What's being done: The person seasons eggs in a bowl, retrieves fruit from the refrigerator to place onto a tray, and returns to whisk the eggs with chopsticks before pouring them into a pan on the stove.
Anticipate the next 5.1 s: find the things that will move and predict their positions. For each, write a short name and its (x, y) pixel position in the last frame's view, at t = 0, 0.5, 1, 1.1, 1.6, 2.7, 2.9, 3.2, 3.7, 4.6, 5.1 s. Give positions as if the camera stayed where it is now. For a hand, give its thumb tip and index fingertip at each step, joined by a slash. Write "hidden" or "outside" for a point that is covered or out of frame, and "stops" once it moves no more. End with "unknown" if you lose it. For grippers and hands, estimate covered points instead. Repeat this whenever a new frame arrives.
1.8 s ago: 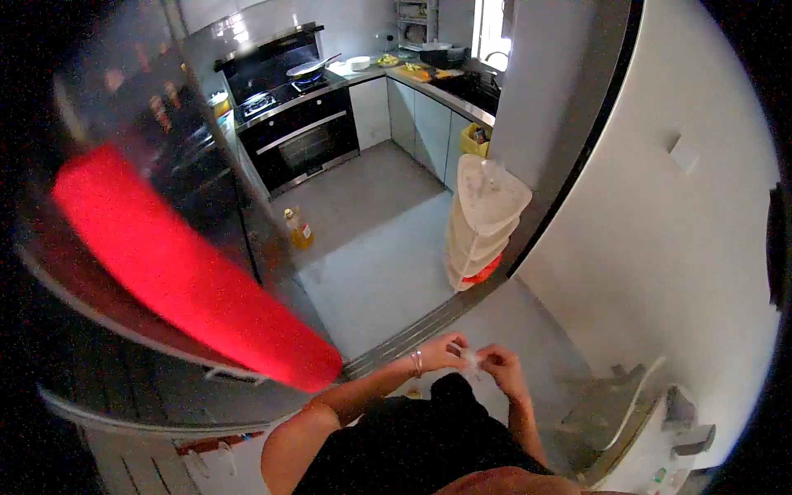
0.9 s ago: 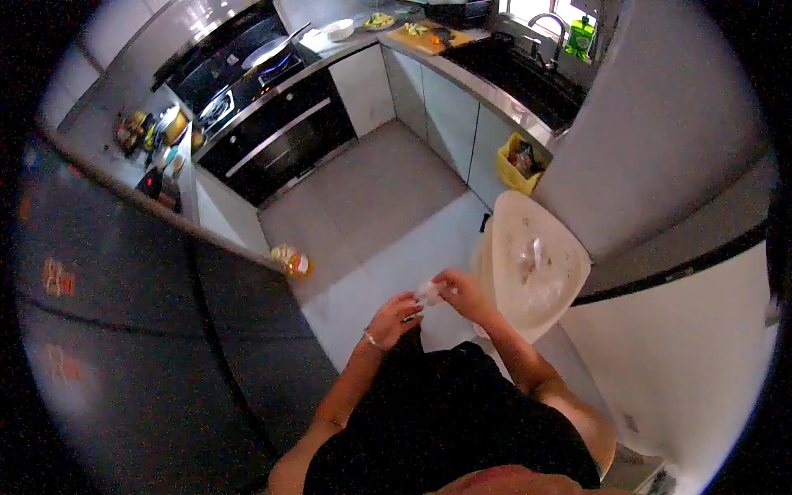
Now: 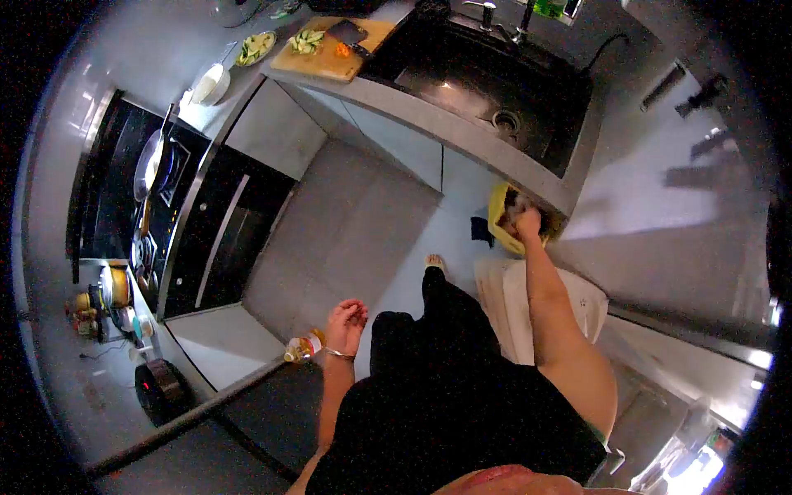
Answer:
left hand: (355, 312)/(355, 306) (371, 253)/(373, 248) (350, 218)/(352, 214) (337, 212)/(339, 209) (295, 202)/(298, 198) (245, 181)/(246, 179) (223, 187)/(224, 185) (212, 187)/(213, 184) (206, 117)/(207, 117) (204, 69)/(203, 73) (198, 70)/(201, 71)
right hand: (520, 212)/(524, 210) (515, 211)/(521, 211) (515, 193)/(520, 194) (487, 183)/(491, 186) (313, 166)/(315, 163) (256, 117)/(257, 119) (228, 133)/(229, 135) (219, 110)/(221, 111) outside outside unknown

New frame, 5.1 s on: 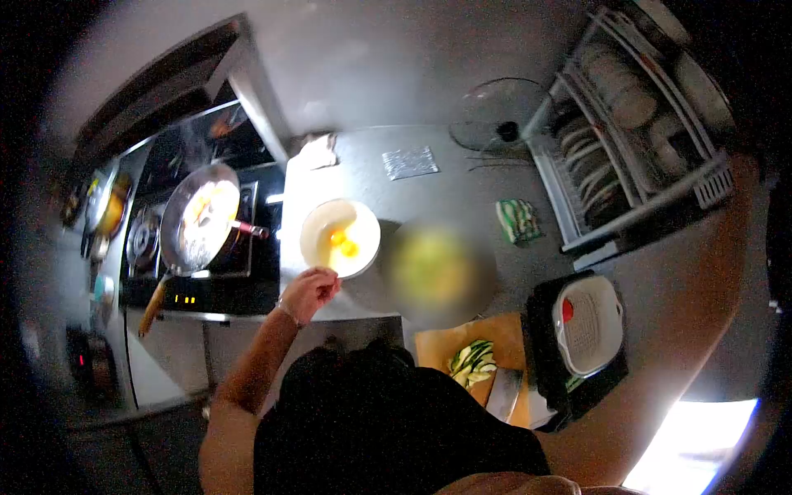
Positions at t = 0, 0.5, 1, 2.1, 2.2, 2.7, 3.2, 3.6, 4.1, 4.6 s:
pair of black chopsticks: hidden hidden (404, 254) (303, 291) (313, 288) (331, 254) (336, 285) (329, 287) (332, 317) (349, 317)
white bowl of eggs: (340, 238) (340, 238) (340, 238) (340, 238) (340, 238) (339, 238) (316, 266) (303, 283) stops

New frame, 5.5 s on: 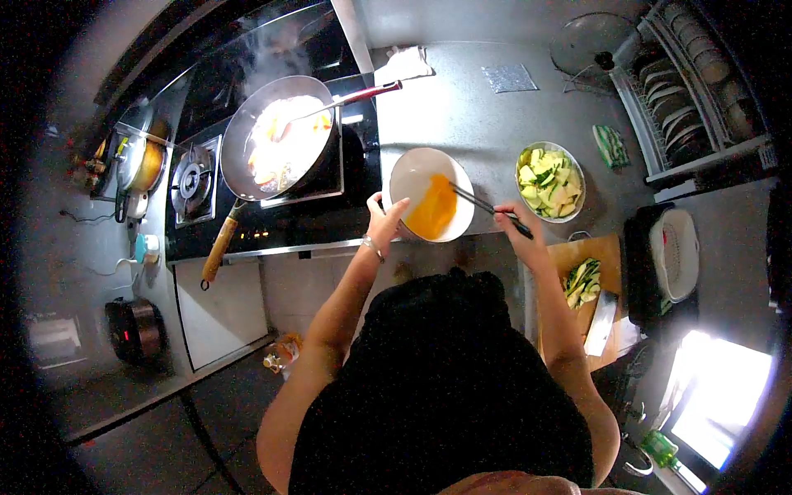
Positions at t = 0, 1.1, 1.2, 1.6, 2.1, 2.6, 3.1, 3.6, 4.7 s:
pair of black chopsticks: (491, 210) (495, 222) (474, 232) (480, 229) (480, 231) (489, 224) (484, 214) (489, 226) (497, 227)

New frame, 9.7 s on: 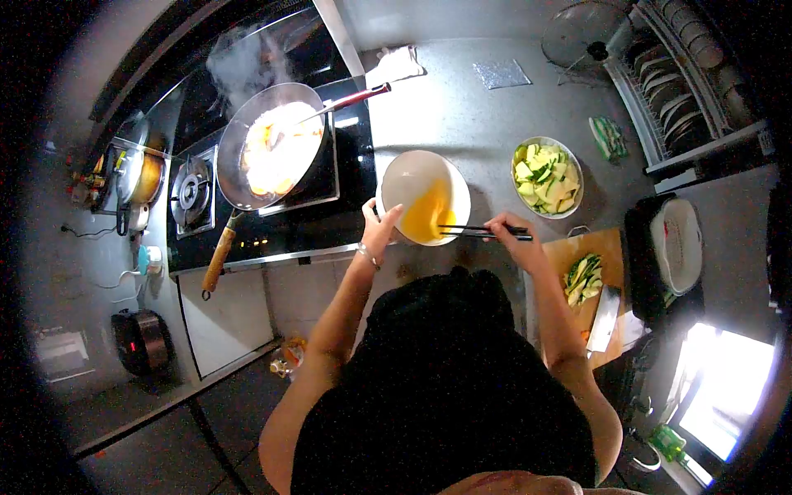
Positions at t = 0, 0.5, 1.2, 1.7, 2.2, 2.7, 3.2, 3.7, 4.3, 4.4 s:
pair of black chopsticks: (485, 231) (498, 228) (466, 208) (474, 185) (444, 193) stops
white bowl of eggs: (424, 198) (423, 197) (436, 191) (452, 170) (443, 175) stops
metal ladle with dark red handle: (328, 109) (328, 109) (328, 109) (328, 109) (308, 119) (259, 168) (251, 189) (244, 148) stops
left hand: (399, 205)/(378, 198) (398, 205)/(378, 198) (411, 225)/(411, 210) (429, 199)/(420, 197) (328, 284)/(330, 276) (194, 284)/(207, 278) (202, 279)/(214, 271) stops
right hand: (499, 217)/(496, 222) (496, 221)/(492, 225) (473, 229)/(474, 217) (503, 198)/(482, 193) (365, 109)/(359, 90) (316, 151)/(311, 135) (299, 188)/(282, 170) (282, 137)/(266, 127) (287, 131)/(277, 117) (277, 135)/(268, 122)

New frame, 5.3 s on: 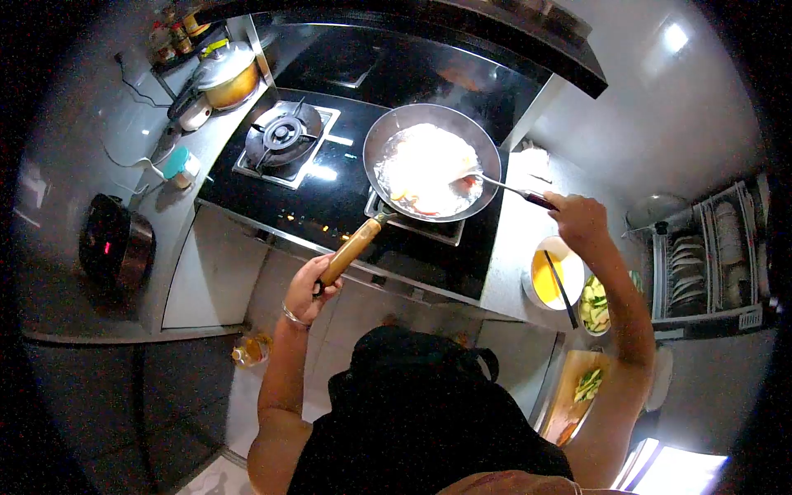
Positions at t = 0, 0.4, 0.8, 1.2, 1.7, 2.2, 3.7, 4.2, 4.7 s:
metal ladle with dark red handle: (507, 187) (519, 180) (505, 174) (471, 182) (486, 169) (481, 173) (507, 206) (546, 224) (520, 233)
left hand: (323, 260)/(336, 256) (323, 260)/(335, 256) (328, 264)/(340, 260) (328, 264)/(340, 259) (329, 264)/(342, 258) (328, 266)/(340, 260) (311, 268)/(333, 271) (367, 294)/(372, 295) (387, 301)/(392, 300)
right hand: (555, 208)/(554, 199) (571, 201)/(566, 183) (560, 197)/(555, 183) (523, 199)/(516, 186) (534, 194)/(529, 179) (530, 202)/(524, 184) (557, 253)/(556, 229) (547, 303)/(550, 289) (492, 279)/(500, 266)

